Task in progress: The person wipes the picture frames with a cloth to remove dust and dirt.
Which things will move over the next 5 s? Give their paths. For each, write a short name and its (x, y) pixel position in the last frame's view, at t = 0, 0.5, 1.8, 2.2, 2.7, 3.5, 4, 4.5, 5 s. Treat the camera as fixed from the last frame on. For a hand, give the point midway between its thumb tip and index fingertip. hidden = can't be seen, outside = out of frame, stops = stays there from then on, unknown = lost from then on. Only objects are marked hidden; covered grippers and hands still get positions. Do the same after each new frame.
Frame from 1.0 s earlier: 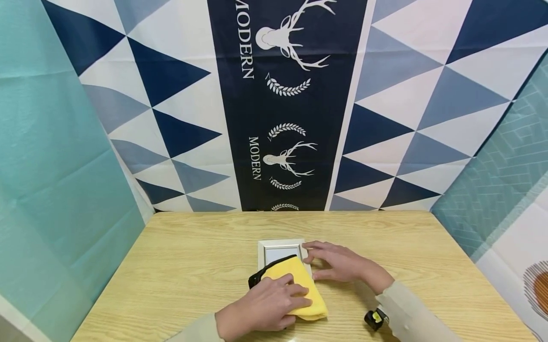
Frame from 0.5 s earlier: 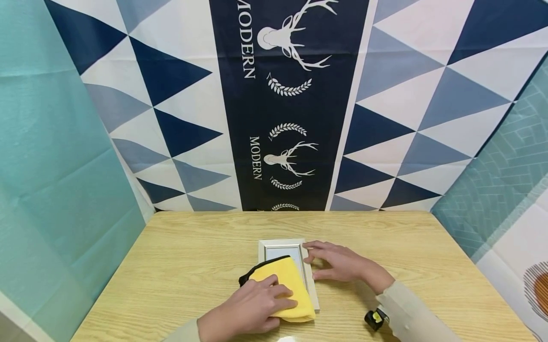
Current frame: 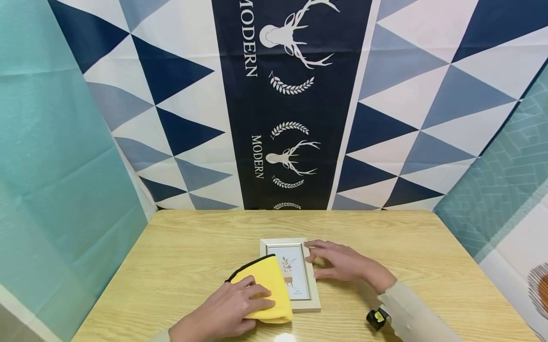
yellow cloth with black trim: (264, 288) (271, 287) (285, 288) (268, 288) (266, 298) (269, 306) (275, 306) (292, 306) (295, 306)
left hand: (275, 311) (288, 312) (305, 311) (282, 311) (285, 328) (285, 313) (293, 313) (312, 312) (315, 311)

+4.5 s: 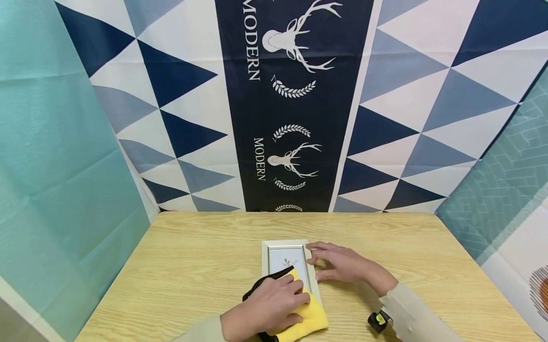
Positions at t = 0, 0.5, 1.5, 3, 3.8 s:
yellow cloth with black trim: (294, 307) (297, 307) (275, 307) (296, 307) (276, 307)
left hand: (313, 313) (317, 312) (292, 314) (317, 312) (294, 312)

